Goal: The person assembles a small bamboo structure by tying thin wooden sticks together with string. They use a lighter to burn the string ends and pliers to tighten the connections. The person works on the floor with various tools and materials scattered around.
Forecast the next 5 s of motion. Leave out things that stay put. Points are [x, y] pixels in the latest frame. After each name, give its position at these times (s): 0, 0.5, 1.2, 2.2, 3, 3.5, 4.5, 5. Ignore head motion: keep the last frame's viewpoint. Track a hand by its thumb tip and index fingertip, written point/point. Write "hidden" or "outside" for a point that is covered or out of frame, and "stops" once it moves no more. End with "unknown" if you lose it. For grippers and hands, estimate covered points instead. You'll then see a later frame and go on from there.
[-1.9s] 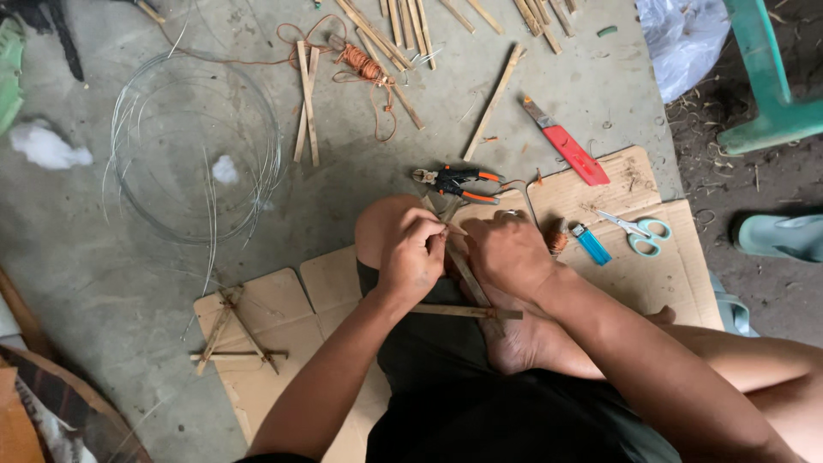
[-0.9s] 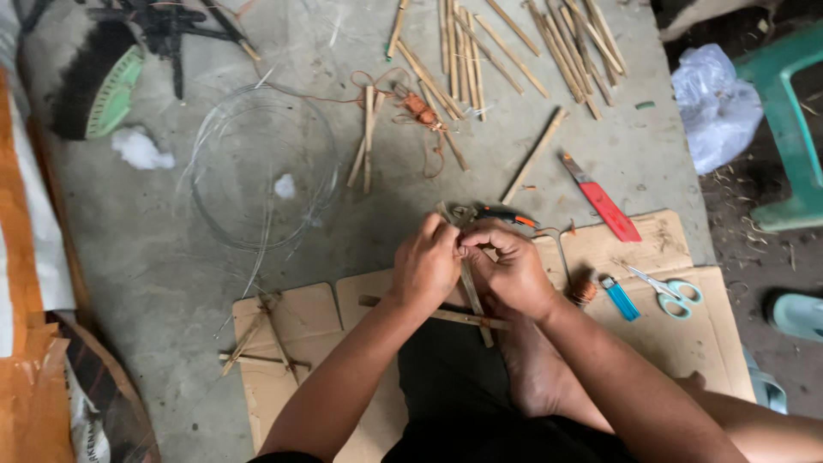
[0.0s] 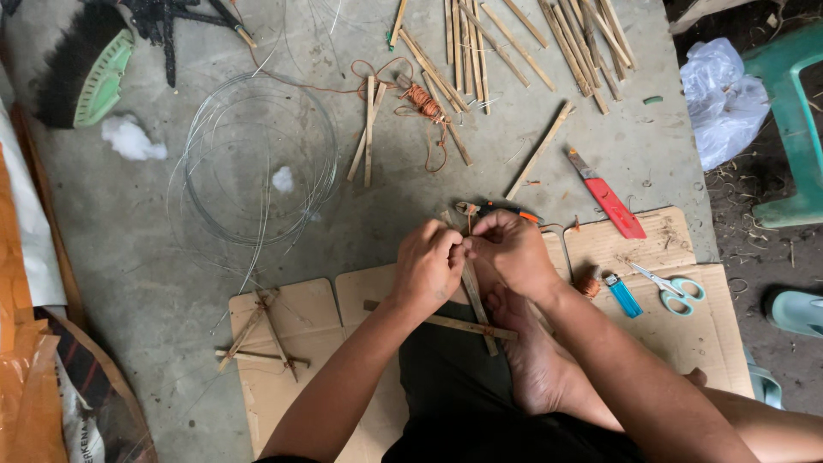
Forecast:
large bamboo triangle tied with orange string: [460, 296] [463, 295] [463, 299] [463, 299] [452, 302] [472, 314] [462, 311] [461, 313]
left hand: [460, 249]/[455, 247] [463, 248]/[462, 238] [463, 260]/[467, 243] [440, 252]/[438, 247] [443, 244]/[447, 257] [448, 254]/[455, 262] [447, 247]/[449, 256] [444, 249]/[449, 260]
right hand: [468, 241]/[473, 234] [470, 244]/[472, 237] [472, 254]/[473, 257] [477, 248]/[479, 250] [475, 264]/[478, 260] [510, 237]/[503, 240] [472, 255]/[471, 254] [475, 264]/[475, 265]

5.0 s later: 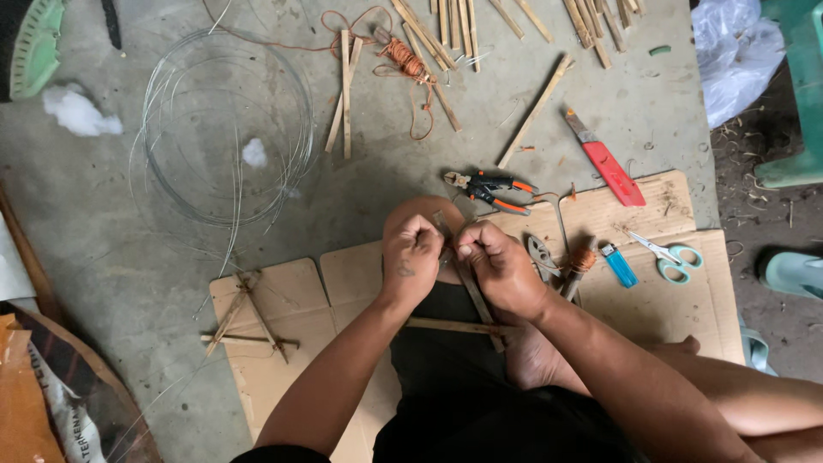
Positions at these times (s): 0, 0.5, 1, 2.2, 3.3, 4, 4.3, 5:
left hand: [430, 231]/[435, 242] [447, 244]/[450, 239] [451, 234]/[439, 210] [439, 240]/[434, 189] [454, 250]/[450, 243] [445, 247]/[438, 249] [442, 249]/[440, 249] [433, 237]/[433, 244]
right hand: [463, 247]/[463, 248] [460, 246]/[458, 246] [459, 260]/[458, 259] [457, 247]/[454, 239] [460, 241]/[458, 242] [472, 234]/[476, 226] [466, 239]/[472, 226] [465, 231]/[482, 226]

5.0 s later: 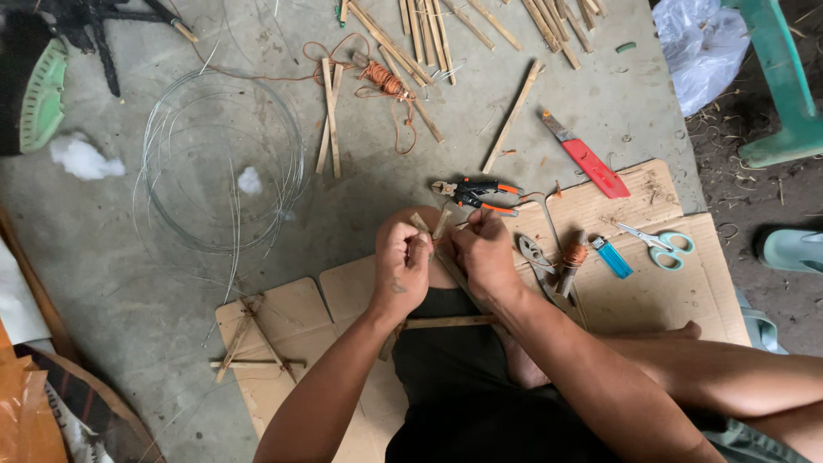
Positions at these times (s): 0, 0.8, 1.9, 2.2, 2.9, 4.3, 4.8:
large bamboo triangle tied with orange string: [445, 296] [444, 285] [441, 287] [443, 287] [449, 282] [455, 282] [460, 283]
left hand: [420, 237]/[421, 243] [429, 228]/[431, 233] [429, 236]/[420, 207] [430, 237]/[418, 203] [431, 232]/[424, 214] [422, 227]/[417, 228] [455, 251]/[446, 217]
right hand: [453, 229]/[469, 222] [449, 232]/[452, 235] [441, 237]/[440, 231] [443, 237]/[444, 230] [444, 231]/[444, 229] [468, 236]/[474, 229] [482, 235]/[483, 225]

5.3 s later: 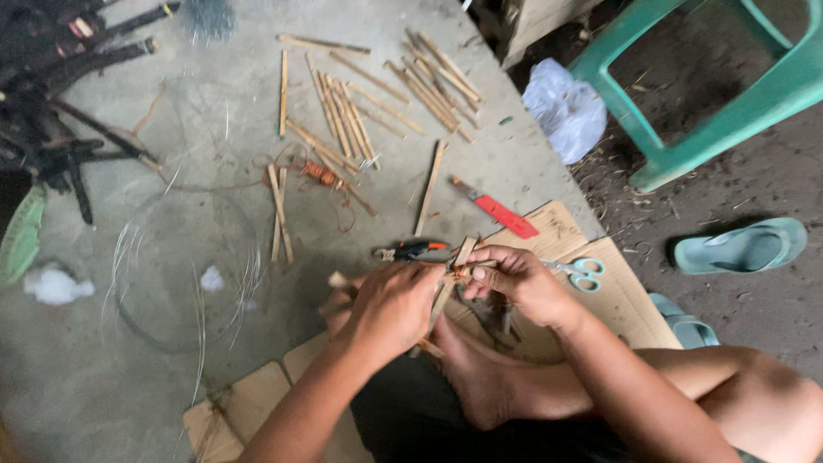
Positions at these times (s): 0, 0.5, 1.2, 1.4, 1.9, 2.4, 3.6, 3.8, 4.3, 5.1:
large bamboo triangle tied with orange string: [445, 291] [424, 210] [416, 226] [409, 225] [422, 213] [438, 225] [413, 223] [423, 227] [468, 198] [502, 194]
teal-handled scissors: [576, 271] [576, 271] [576, 271] [567, 268] [528, 338] [524, 336] [573, 236] [587, 252] stops
blue lighter: [535, 290] [535, 290] [535, 290] [535, 290] [535, 290] [535, 290] [535, 290] [535, 290] [538, 252] [524, 271]
left hand: [435, 284]/[443, 266] [460, 258]/[452, 225] [427, 269]/[442, 246] [427, 280]/[439, 249] [430, 266]/[443, 249] [446, 277]/[457, 259] [432, 274]/[434, 234] [439, 278]/[441, 248] [464, 258]/[467, 227] [504, 248]/[499, 222]
right hand: [477, 274]/[464, 266] [503, 249]/[485, 240] [577, 274]/[571, 256] [579, 279]/[573, 261] [501, 344]/[476, 299] [487, 345]/[476, 295] [572, 257]/[569, 247] [540, 274]/[545, 255] [522, 265]/[525, 257] [539, 251]/[513, 271]

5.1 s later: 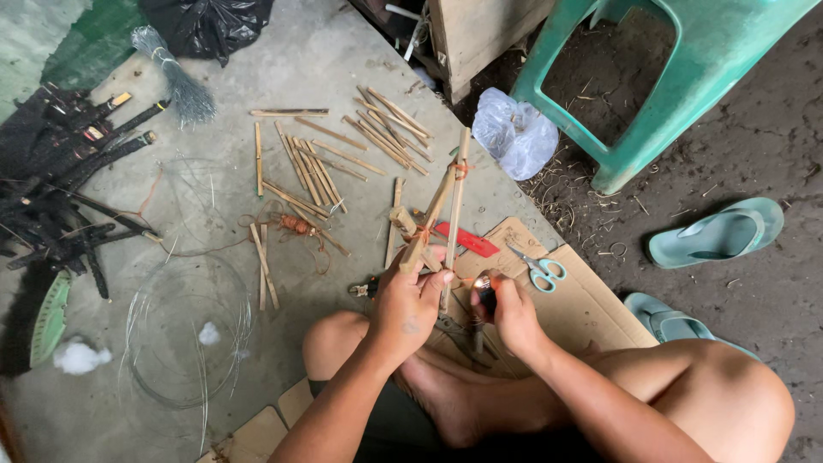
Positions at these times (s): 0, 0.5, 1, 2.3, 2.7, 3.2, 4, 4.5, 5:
large bamboo triangle tied with orange string: [438, 225] [445, 226] [446, 227] [459, 243] [472, 245] [475, 221] stops
blue lighter: [486, 295] [485, 295] [485, 295] [526, 278] [531, 282] [504, 289] stops
left hand: [447, 273]/[441, 250] [449, 274]/[446, 253] [452, 274]/[451, 253] [469, 320]/[465, 274] [470, 322]/[470, 268] [458, 275]/[465, 239] stops
right hand: [498, 274]/[479, 297] [497, 273]/[478, 299] [497, 271]/[478, 295] [554, 258]/[510, 270] [553, 280]/[514, 278] [506, 267]/[490, 294] [504, 264]/[486, 285] [503, 266]/[487, 294] [500, 266]/[485, 293]

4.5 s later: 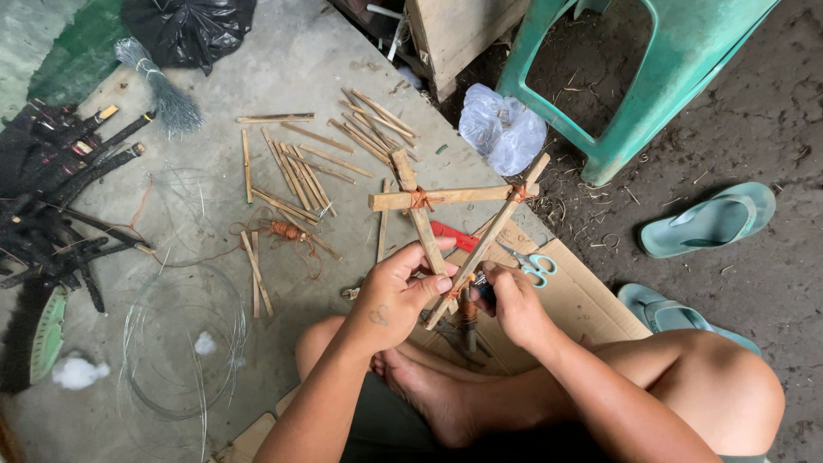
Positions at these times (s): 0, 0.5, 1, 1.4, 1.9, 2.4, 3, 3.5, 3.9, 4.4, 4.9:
large bamboo triangle tied with orange string: [463, 228] [462, 228] [461, 229] [461, 230] [460, 230] [459, 229] [443, 252] [352, 281] [403, 273] [390, 264] [390, 264]
blue lighter: [484, 291] [482, 292] [480, 294] [479, 295] [479, 296] [477, 298] [496, 260] [529, 330] [558, 308] stops
left hand: [446, 282]/[452, 245] [447, 281]/[451, 244] [446, 282]/[451, 246] [445, 283]/[449, 245] [443, 284]/[448, 246] [444, 282]/[448, 245] [438, 323]/[440, 274] [360, 327]/[355, 303] [389, 325]/[385, 287] [322, 314]/[327, 303] outside
right hand: [493, 266]/[478, 295] [489, 266]/[475, 295] [488, 268]/[475, 292] [487, 269]/[473, 297] [486, 269]/[472, 295] [482, 272]/[468, 298] [507, 267]/[499, 261] [509, 316]/[517, 296] [457, 332]/[444, 329] [458, 331]/[440, 345] [463, 325]/[456, 345]

